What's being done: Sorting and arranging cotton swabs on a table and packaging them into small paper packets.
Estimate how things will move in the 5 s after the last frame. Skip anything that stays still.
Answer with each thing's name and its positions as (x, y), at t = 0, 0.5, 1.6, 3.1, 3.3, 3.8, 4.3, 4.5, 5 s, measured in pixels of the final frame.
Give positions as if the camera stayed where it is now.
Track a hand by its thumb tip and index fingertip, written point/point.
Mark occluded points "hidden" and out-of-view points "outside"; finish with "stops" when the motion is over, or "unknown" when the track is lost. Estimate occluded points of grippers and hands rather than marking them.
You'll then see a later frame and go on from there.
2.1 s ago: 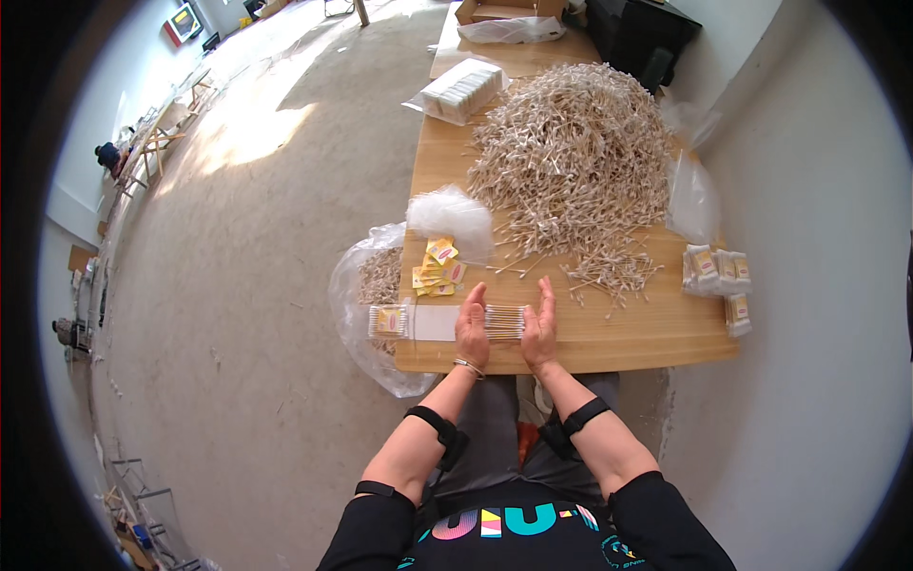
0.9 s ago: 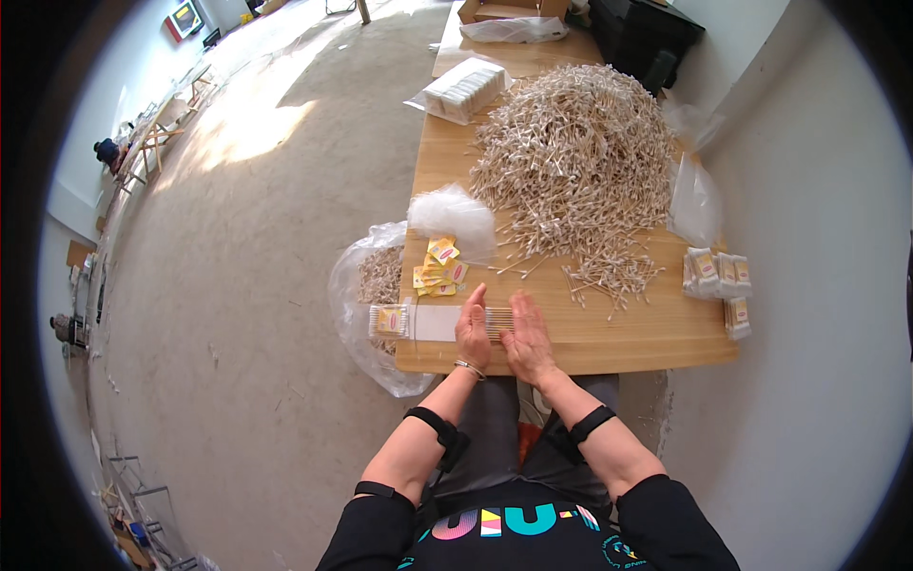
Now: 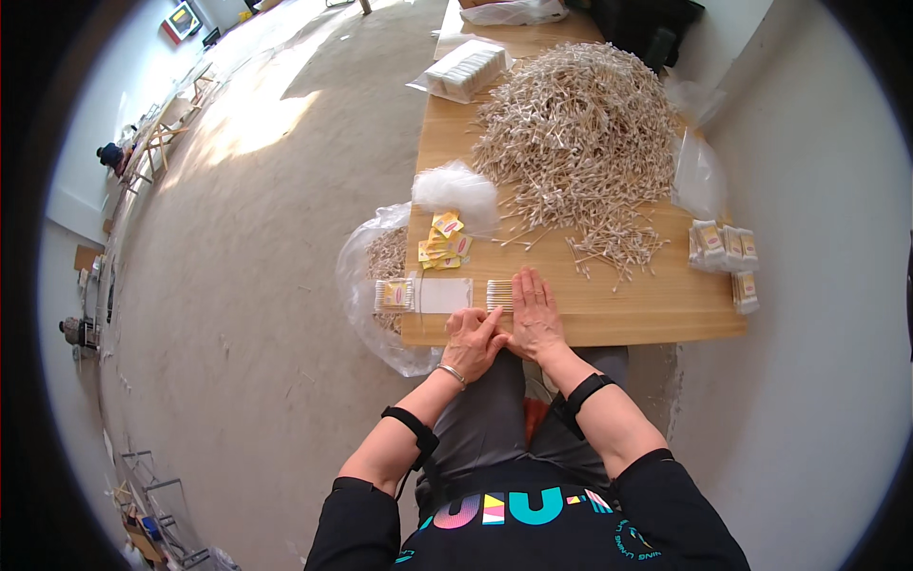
bunch of cotton swabs: (502, 295) (502, 294) (503, 294) (503, 298) (499, 301) (472, 301) (438, 298) (433, 296) (425, 297)
left hand: (504, 336)/(500, 308) (511, 338)/(500, 303) (514, 326)/(497, 291) (497, 314)/(493, 288) (491, 300)/(485, 277) (454, 288)/(459, 272) (418, 289)/(416, 270) (388, 286)/(375, 266) (390, 280)/(398, 272)

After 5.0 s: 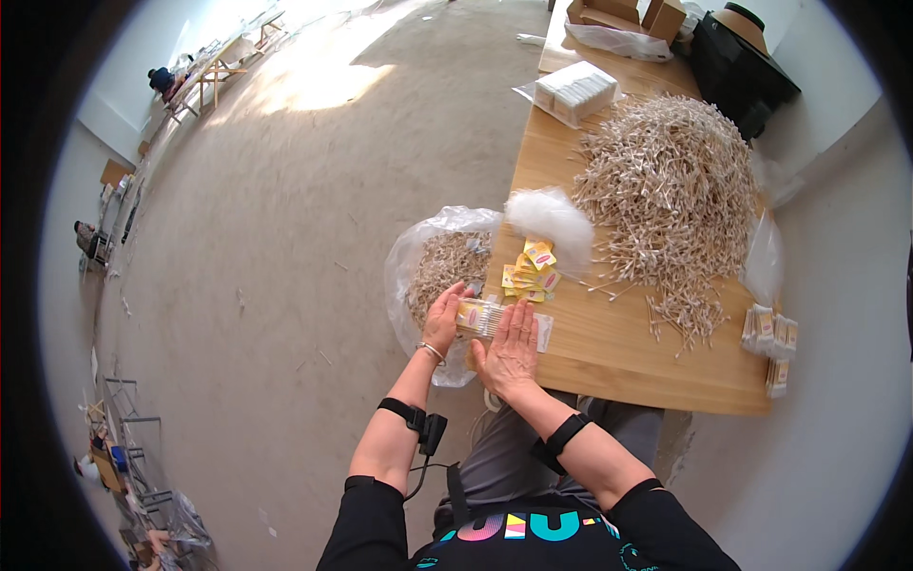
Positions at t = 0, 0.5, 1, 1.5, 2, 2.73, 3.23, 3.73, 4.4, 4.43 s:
bunch of cotton swabs: hidden hidden hidden hidden hidden (611, 343) (617, 346) (610, 345) (584, 334) (584, 333)
left hand: (456, 292)/(462, 283) (456, 290)/(468, 283) (463, 290)/(475, 285) (477, 301)/(469, 281) (603, 355)/(616, 326) (606, 351)/(605, 314) (606, 350)/(611, 323) (602, 351)/(607, 314) (589, 336)/(577, 298) (588, 336)/(578, 298)
right hand: (474, 344)/(514, 305) (500, 323)/(517, 293) (470, 316)/(479, 291) (593, 303)/(602, 291) (641, 336)/(652, 326) (639, 355)/(644, 336) (663, 332)/(673, 323) (640, 323)/(641, 318) (586, 308)/(589, 298) (583, 307)/(587, 298)

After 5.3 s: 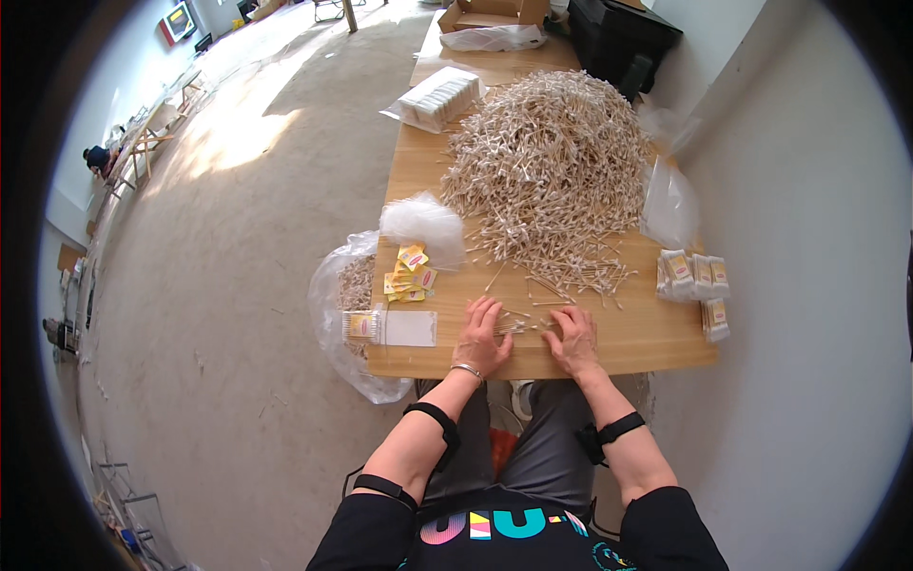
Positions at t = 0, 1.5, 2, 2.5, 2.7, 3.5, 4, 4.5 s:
bunch of cotton swabs: (516, 327) (503, 319) (490, 321) (501, 320) (512, 323) (492, 318) (485, 319) (504, 320)
left hand: (508, 333)/(500, 303) (502, 331)/(494, 297) (500, 328)/(477, 289) (500, 331)/(485, 293) (506, 334)/(498, 301) (472, 315)/(480, 297) (450, 315)/(451, 314) (499, 335)/(497, 306)
right hand: (547, 335)/(553, 312) (516, 296)/(521, 286) (489, 280)/(503, 273) (514, 303)/(507, 302) (535, 302)/(530, 290) (508, 326)/(506, 300) (505, 324)/(502, 307) (521, 316)/(529, 291)

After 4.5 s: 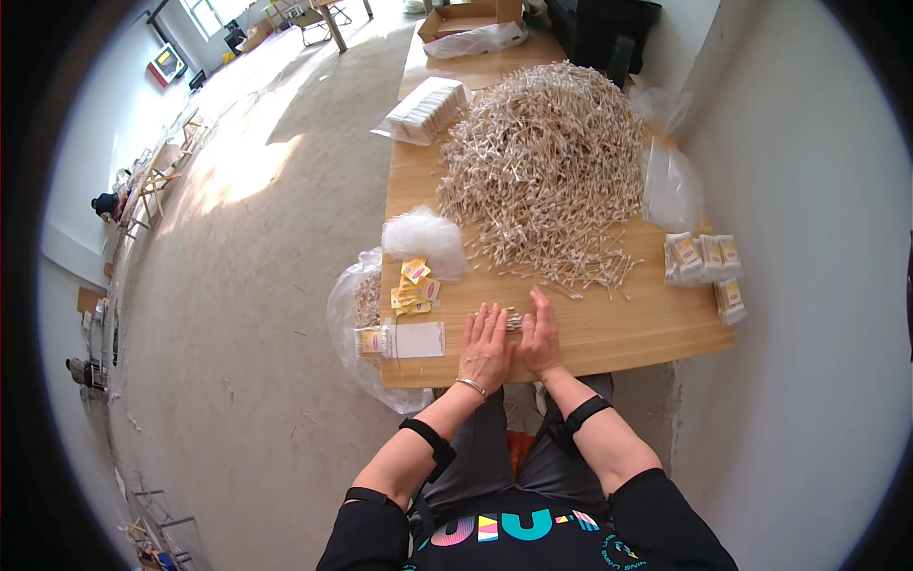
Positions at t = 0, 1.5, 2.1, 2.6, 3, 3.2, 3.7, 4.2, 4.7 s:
bunch of cotton swabs: (511, 323) (496, 323) (495, 321) (494, 319) (487, 322) stops
left hand: (508, 339)/(503, 310) (476, 338)/(464, 305) (477, 337)/(465, 304) (479, 338)/(465, 303) (476, 338)/(467, 305) (464, 336)/(451, 304) (454, 318)/(447, 297) (460, 342)/(458, 334) (460, 337)/(458, 330)
right hand: (527, 317)/(533, 292) (511, 337)/(525, 302) (503, 347)/(513, 299) (513, 324)/(516, 287) (506, 314)/(495, 287) (508, 320)/(502, 295) (496, 317)/(498, 292) (498, 338)/(495, 327) (497, 338)/(493, 325)

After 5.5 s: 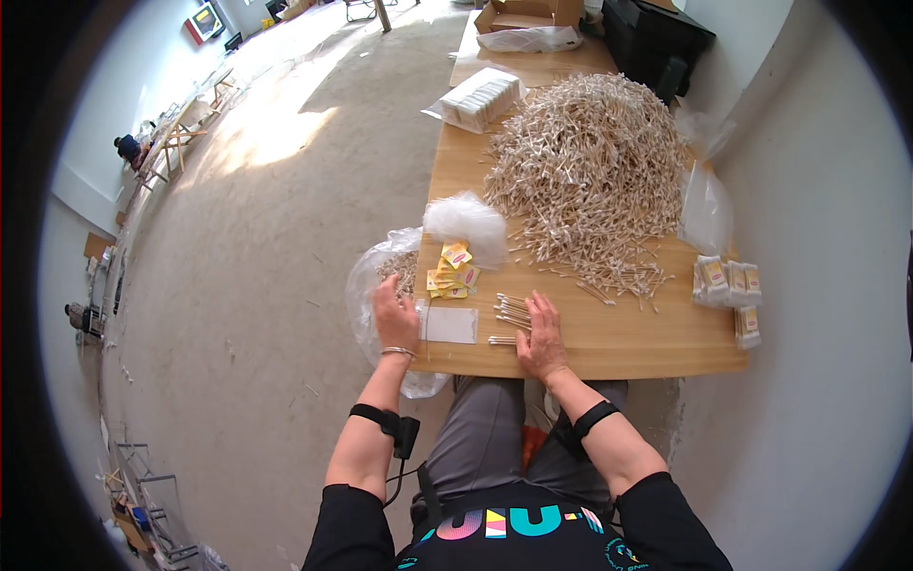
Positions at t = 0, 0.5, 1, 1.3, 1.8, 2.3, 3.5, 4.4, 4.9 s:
left hand: (415, 299)/(405, 280) (516, 343)/(507, 298) (489, 302)/(492, 285) (489, 308)/(490, 291) (485, 305)/(490, 287) (491, 309)/(495, 292) (509, 369)/(505, 336) (513, 363)/(502, 326) (514, 357)/(503, 320)
right hand: (527, 329)/(529, 300) (543, 323)/(550, 297) (527, 312)/(528, 289) (523, 316)/(517, 302) (523, 310)/(528, 287) (502, 351)/(521, 308) (497, 356)/(520, 305) (502, 356)/(520, 305) (508, 356)/(520, 306)

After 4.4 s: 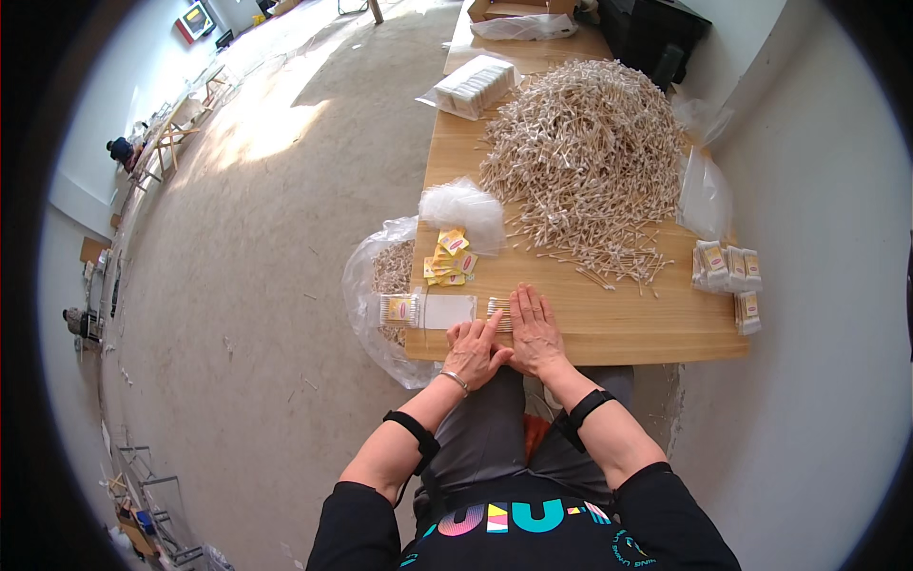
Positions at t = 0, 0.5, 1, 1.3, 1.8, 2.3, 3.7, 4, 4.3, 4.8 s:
bunch of cotton swabs: (502, 313) (505, 314) (507, 313) (506, 313) (501, 319) (469, 316) (433, 312) (425, 314) (426, 312) hidden
left hand: (511, 351)/(499, 314) (512, 344)/(500, 307) (510, 337)/(499, 302) (503, 332)/(498, 299) (493, 322)/(489, 298) (453, 301)/(454, 284) (394, 297)/(399, 288) (392, 297)/(399, 288) (392, 295)/(401, 288) (394, 291)/(410, 283)
right hand: (500, 344)/(517, 291) (506, 344)/(517, 293) (505, 340)/(517, 291) (500, 342)/(516, 292) (494, 351)/(515, 301) (464, 344)/(483, 300) (422, 342)/(450, 297) (413, 344)/(442, 298) (417, 325)/(439, 287) (411, 305)/(415, 287)

